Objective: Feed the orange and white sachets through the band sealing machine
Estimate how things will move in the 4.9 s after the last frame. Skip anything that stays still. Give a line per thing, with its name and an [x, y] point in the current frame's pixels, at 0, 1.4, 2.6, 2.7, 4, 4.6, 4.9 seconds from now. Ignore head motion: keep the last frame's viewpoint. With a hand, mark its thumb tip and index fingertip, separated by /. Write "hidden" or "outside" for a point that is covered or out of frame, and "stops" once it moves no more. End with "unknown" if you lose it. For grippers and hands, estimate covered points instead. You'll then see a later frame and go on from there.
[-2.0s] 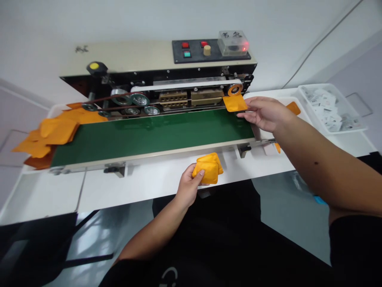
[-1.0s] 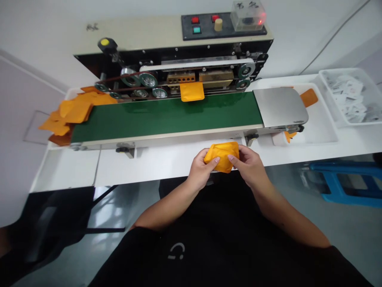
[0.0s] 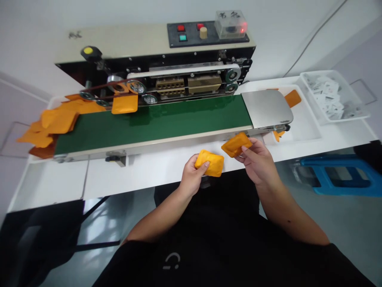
orange sachet: [236, 145] [248, 87] [192, 97] stops
orange sachet: hidden hidden [211, 157] [212, 158] [235, 154] [255, 109] [252, 89]
orange sachet: [209, 163] [204, 163] [207, 160] [207, 160] [202, 161] [199, 160] [199, 160]
left hand: [209, 161]/[206, 158] [204, 161]/[201, 158] [210, 156]/[205, 152] [211, 157]/[205, 153] [205, 159]/[200, 156] [202, 159]/[197, 157] [202, 158]/[197, 155]
right hand: [241, 146]/[245, 142] [253, 93]/[258, 87] [214, 162]/[216, 153] [216, 160]/[218, 154] [239, 152]/[240, 137] [259, 111]/[266, 106] [255, 97]/[260, 86]

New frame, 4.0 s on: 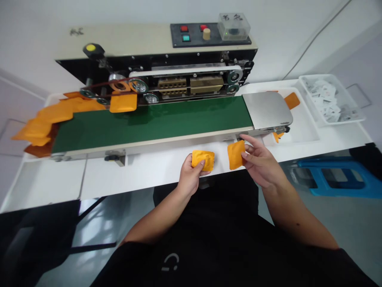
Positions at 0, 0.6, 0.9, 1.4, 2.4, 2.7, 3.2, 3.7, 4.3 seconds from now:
orange sachet: [237, 155] [257, 110] [253, 91] [241, 89] [191, 97] stops
orange sachet: [203, 161] [200, 160] [200, 160] [198, 160] [212, 153] [216, 154] [251, 97] [247, 86] [239, 86]
left hand: [206, 159]/[200, 156] [203, 159]/[198, 157] [203, 158]/[198, 156] [200, 156]/[196, 154] [210, 152]/[208, 150] [215, 157]/[210, 159] [206, 157]/[205, 157] stops
right hand: [241, 152]/[242, 137] [260, 113]/[267, 107] [256, 98]/[261, 88] [245, 93]/[248, 84] [215, 165]/[216, 157] [218, 158]/[220, 156] [257, 100]/[259, 98] [255, 91]/[258, 88] [247, 88]/[250, 87]

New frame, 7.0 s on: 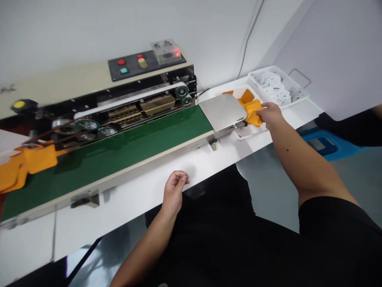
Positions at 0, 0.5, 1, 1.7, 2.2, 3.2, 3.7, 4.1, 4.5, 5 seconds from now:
orange sachet: hidden hidden [200, 179] [221, 160] [233, 144] [196, 99] [182, 107] stops
orange sachet: hidden hidden hidden hidden hidden hidden hidden [184, 174] [190, 167] [188, 166]
orange sachet: [254, 113] [234, 158] [206, 186] [204, 189] [185, 181] [181, 180] [180, 181] [175, 173] [174, 171] [173, 170]
left hand: [186, 175]/[185, 176] [195, 179]/[194, 175] [210, 188]/[208, 182] [204, 191]/[203, 184] [186, 184]/[185, 180] [180, 184]/[181, 179] [179, 184]/[180, 179] [177, 177]/[179, 170] [178, 172]/[180, 163] [179, 171]/[178, 160]
right hand: [256, 114]/[259, 108] [238, 151]/[239, 142] [206, 182]/[206, 177] [225, 157]/[225, 156] [234, 144]/[238, 139] [202, 103]/[204, 99] [197, 104]/[201, 101] [194, 167]/[195, 160] [189, 175]/[192, 171] [188, 171]/[192, 168]

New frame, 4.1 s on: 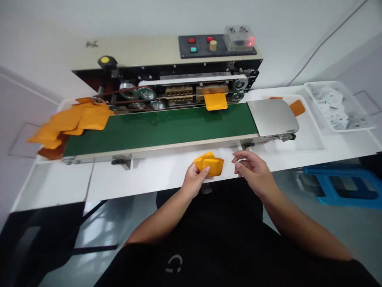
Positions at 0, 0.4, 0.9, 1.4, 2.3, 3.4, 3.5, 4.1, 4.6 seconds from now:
orange sachet: [213, 166] [222, 162] [221, 160] [264, 118] [245, 96] [190, 104] stops
orange sachet: [205, 163] [207, 159] [205, 158] [204, 161] [202, 163] [217, 164] [217, 164] [221, 168] [255, 134]
left hand: [209, 167]/[208, 160] [215, 163]/[213, 155] [214, 163]/[210, 151] [210, 163]/[207, 160] [207, 162]/[204, 160] [216, 166]/[213, 167] [216, 166]/[213, 167] [213, 172]/[218, 173] [211, 171]/[212, 166]
right hand: [233, 164]/[233, 156] [221, 169]/[223, 166] [224, 165]/[226, 164] [265, 122]/[267, 123] [250, 98]/[252, 96] [221, 170]/[222, 170] [222, 170]/[223, 170] [232, 166]/[223, 164] [254, 141]/[257, 148]

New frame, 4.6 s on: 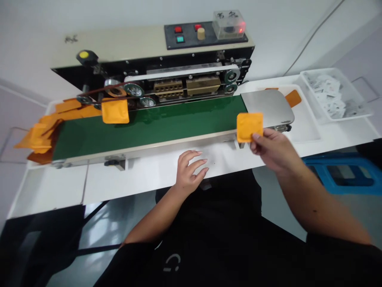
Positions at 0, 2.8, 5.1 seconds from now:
orange sachet: [249, 128] [135, 105] hidden
right hand: [248, 135]/[252, 141] [273, 105]/[281, 97] unknown

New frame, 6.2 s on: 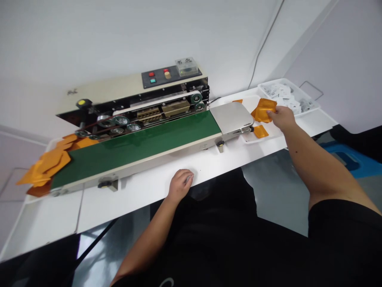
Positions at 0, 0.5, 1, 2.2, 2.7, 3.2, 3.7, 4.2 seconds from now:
bunch of orange sachets: [264, 110] [268, 109] [286, 101] [200, 182] [185, 177] [184, 176] [183, 176] [186, 170]
orange sachet: hidden hidden hidden [213, 179] [229, 119] [210, 105] [198, 111] [198, 111]
left hand: [192, 176]/[194, 175] [192, 177]/[194, 175] [192, 176]/[194, 175] [200, 182]/[200, 177] [184, 178]/[185, 173] [182, 176]/[183, 172] [182, 176]/[183, 172] [187, 169]/[187, 167]
right hand: [268, 113]/[269, 116] [272, 112]/[273, 111] [286, 110]/[288, 106] [214, 175]/[215, 175] [233, 123]/[235, 116] [214, 109]/[216, 101] [210, 109]/[213, 104] [199, 181]/[199, 174]

